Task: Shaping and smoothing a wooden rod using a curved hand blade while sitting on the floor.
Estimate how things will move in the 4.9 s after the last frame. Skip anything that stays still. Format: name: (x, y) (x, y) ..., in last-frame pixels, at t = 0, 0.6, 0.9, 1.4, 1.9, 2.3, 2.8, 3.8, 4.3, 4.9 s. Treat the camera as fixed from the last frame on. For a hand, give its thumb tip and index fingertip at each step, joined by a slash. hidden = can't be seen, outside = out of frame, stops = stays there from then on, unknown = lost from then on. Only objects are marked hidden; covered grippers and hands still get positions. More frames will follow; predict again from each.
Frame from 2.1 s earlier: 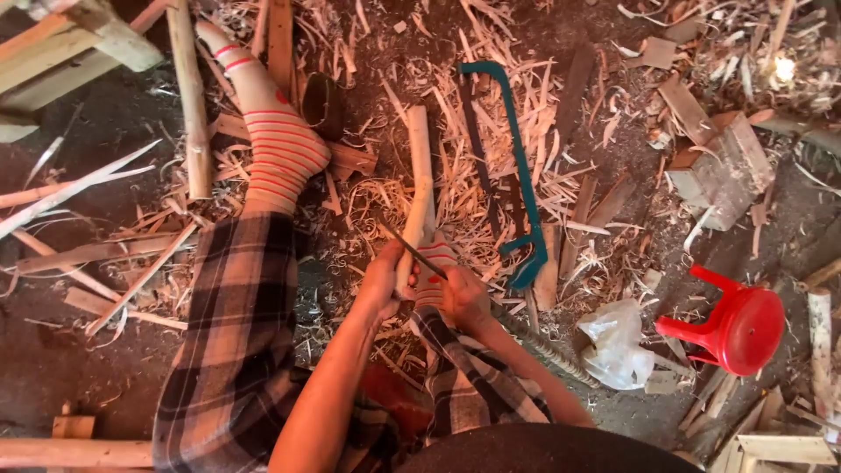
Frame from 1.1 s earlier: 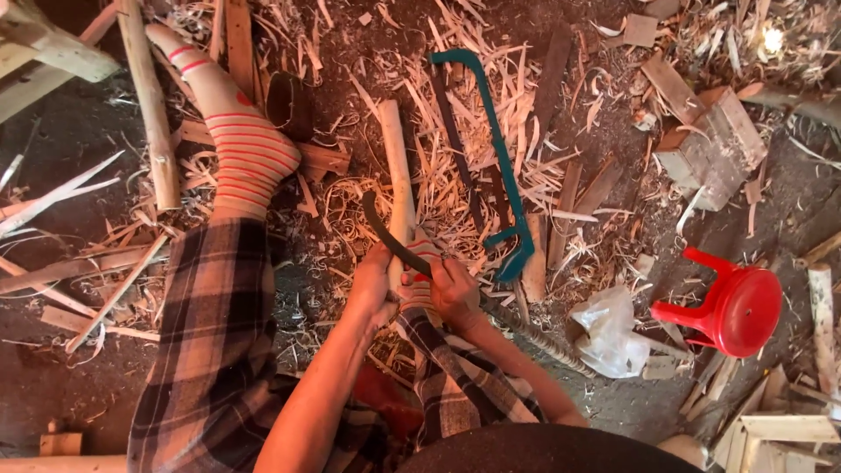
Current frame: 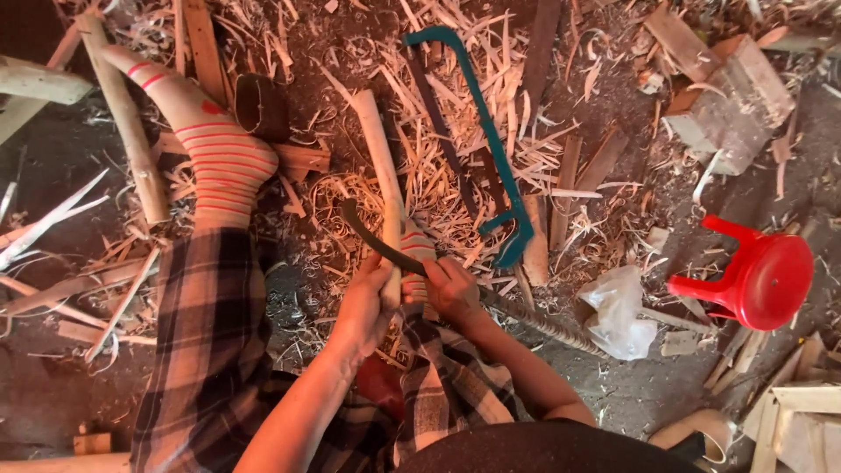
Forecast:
short peeled wooden rod: (392, 239) (385, 252) (381, 244) (377, 241) (375, 239) (374, 235) (363, 237) (384, 240) stops
curved blade with long handle: (402, 260) (401, 244) (401, 238) (380, 239) (379, 245) (379, 238) (375, 244) (378, 223) (382, 262) (385, 244)
left hand: (388, 263)/(385, 249) (366, 273)/(372, 255) (345, 251)/(361, 236) (338, 260)/(353, 249) (337, 257)/(356, 252) (332, 257)/(351, 248) (315, 256)/(343, 248) (350, 262)/(366, 253) (354, 260)/(360, 248) (351, 260)/(359, 247)
right hand: (423, 265)/(421, 256) (422, 257)/(419, 250) (419, 252)/(416, 239) (405, 250)/(406, 249) (403, 254)/(402, 254) (400, 248)/(400, 245) (394, 255)/(393, 252) (396, 236)/(398, 236) (405, 273)/(400, 265) (409, 257)/(406, 256)

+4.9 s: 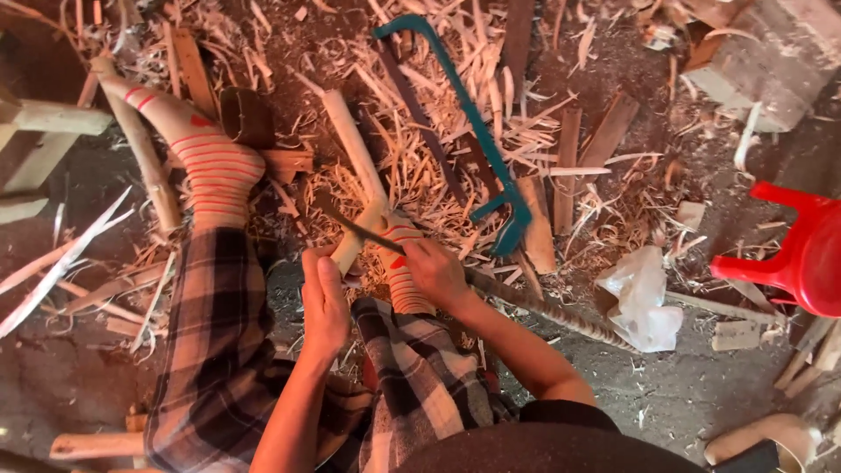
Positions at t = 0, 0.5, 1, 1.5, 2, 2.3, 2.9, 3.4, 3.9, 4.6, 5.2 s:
left hand: (321, 259)/(340, 246) (318, 259)/(334, 249) (310, 258)/(330, 248) (305, 257)/(328, 248) (301, 262)/(324, 250) (307, 262)/(328, 252) (320, 261)/(335, 251) (320, 258)/(336, 249) (317, 261)/(335, 250) (328, 261)/(340, 250) (344, 260)/(345, 247)
right hand: (405, 253)/(404, 252) (404, 260)/(400, 251) (395, 259)/(393, 254) (394, 245)/(392, 240) (390, 261)/(390, 256) (392, 262)/(391, 255) (399, 260)/(396, 256) (399, 243)/(397, 239) (397, 243)/(394, 238) (408, 248)/(405, 244) (405, 262)/(399, 255)

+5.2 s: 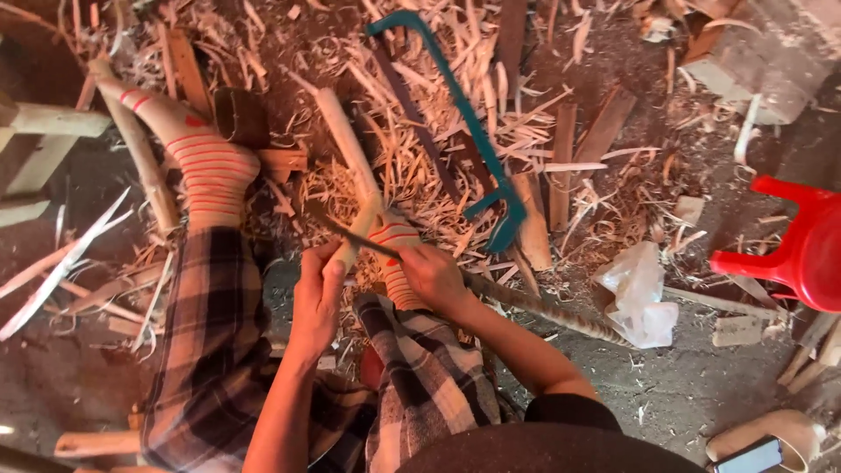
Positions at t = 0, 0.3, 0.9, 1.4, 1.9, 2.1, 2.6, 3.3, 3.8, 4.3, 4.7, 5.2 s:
curved blade with long handle: (378, 248) (373, 246) (379, 231) (381, 221) (377, 235) (377, 240) (379, 231) (382, 224) (382, 247) (384, 233) (384, 228) (383, 247)
left hand: (339, 256)/(341, 243) (331, 252)/(337, 241) (332, 253)/(339, 241) (323, 255)/(332, 242) (319, 257)/(329, 245) (316, 258)/(326, 245) (325, 256)/(332, 245) (341, 258)/(337, 248) (336, 252)/(336, 244) (342, 261)/(338, 248) stops
right hand: (402, 258)/(396, 251) (396, 259)/(395, 254) (398, 242)/(398, 241) (402, 232)/(401, 231) (395, 245)/(393, 241) (397, 252)/(397, 246) (398, 245)/(396, 240) (402, 238)/(400, 236) (403, 259)/(402, 256) (407, 248)/(405, 244) (401, 242)/(400, 239) (404, 258)/(400, 254)

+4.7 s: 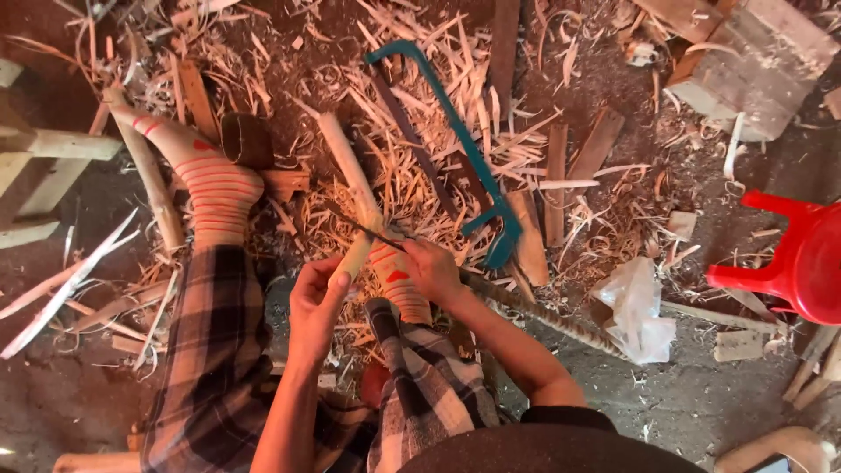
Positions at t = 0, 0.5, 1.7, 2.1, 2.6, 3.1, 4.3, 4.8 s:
curved blade with long handle: (385, 240) (384, 258) (386, 258) (384, 250) (391, 234) (380, 264) (390, 236) (390, 265)
left hand: (349, 275)/(343, 262) (348, 270)/(342, 257) (352, 277)/(341, 259) (352, 274)/(343, 259) (325, 269)/(333, 258) (331, 269)/(331, 259) (347, 275)/(345, 261) (357, 278)/(348, 265)
right hand: (401, 253)/(400, 251) (404, 269)/(401, 265) (403, 267)/(403, 263) (400, 264)/(402, 259) (409, 251)/(410, 247) (404, 274)/(401, 270) (408, 250)/(404, 247) (408, 278)/(408, 271)

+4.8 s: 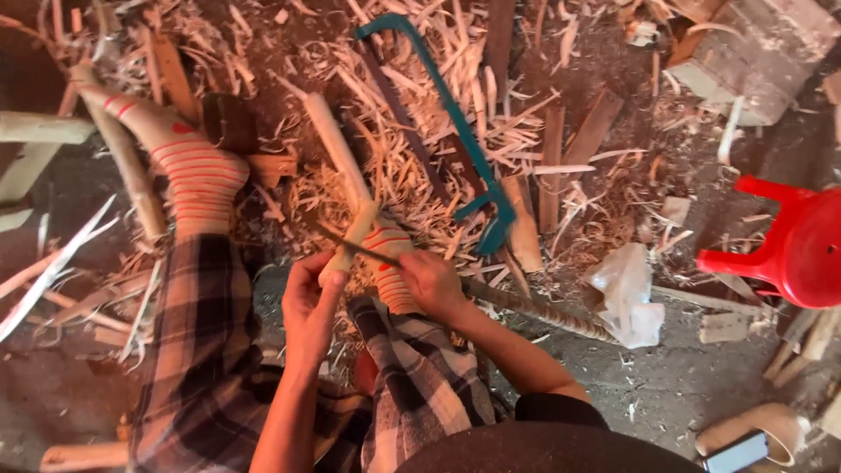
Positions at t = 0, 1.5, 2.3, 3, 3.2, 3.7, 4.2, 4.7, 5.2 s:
short peeled wooden rod: (350, 243) (338, 252) (337, 253) (332, 255) (337, 252) (335, 252) (337, 254) stops
curved blade with long handle: (377, 256) (376, 232) (371, 261) (372, 245) (377, 247) (373, 250) (376, 235) (376, 229) (378, 245)
left hand: (344, 271)/(333, 258) (329, 285)/(321, 265) (321, 280)/(316, 266) (320, 280)/(312, 269) (329, 275)/(319, 267) (328, 277)/(317, 268) (327, 281)/(317, 271) (330, 278)/(320, 270) (338, 284)/(320, 271)
right hand: (396, 269)/(396, 262) (392, 244)/(389, 240) (391, 271)/(387, 263) (386, 259)/(387, 250) (391, 257)/(392, 252) (389, 263)/(388, 255) (397, 246)/(392, 244) (391, 242)/(400, 249) (394, 255)/(390, 250)

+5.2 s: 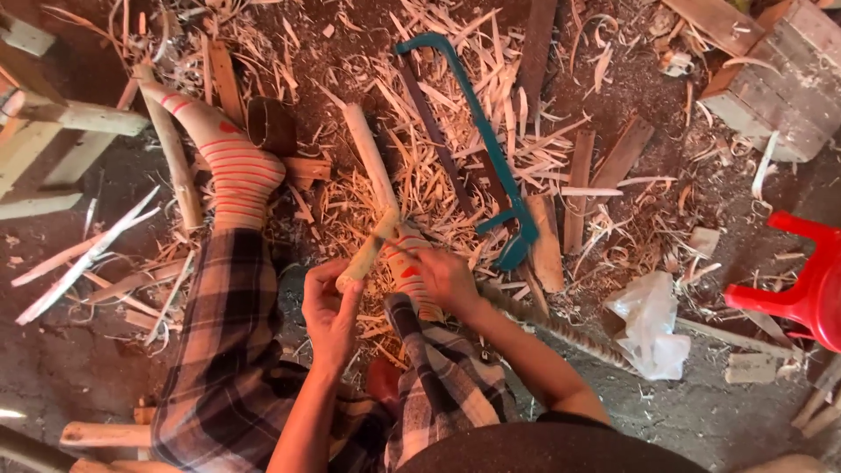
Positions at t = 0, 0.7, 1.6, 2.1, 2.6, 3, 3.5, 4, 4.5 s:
curved blade with long handle: (401, 248) (402, 246) (400, 256) (402, 230) (402, 236) (404, 227) (403, 231) (400, 246) (404, 250)
left hand: (361, 281)/(346, 267) (362, 275)/(348, 265) (378, 285)/(366, 269) (377, 289)/(363, 272) (380, 292)/(365, 271) (379, 288)/(366, 269) (370, 287)/(360, 266) (367, 283)/(360, 263) (360, 284)/(352, 265)
right hand: (415, 260)/(412, 254) (416, 255)/(415, 254) (422, 269)/(418, 264) (416, 245)/(420, 247) (416, 248)/(419, 251) (418, 242)/(422, 243) (414, 242)/(421, 247) (412, 257)/(413, 251) (419, 264)/(417, 255)

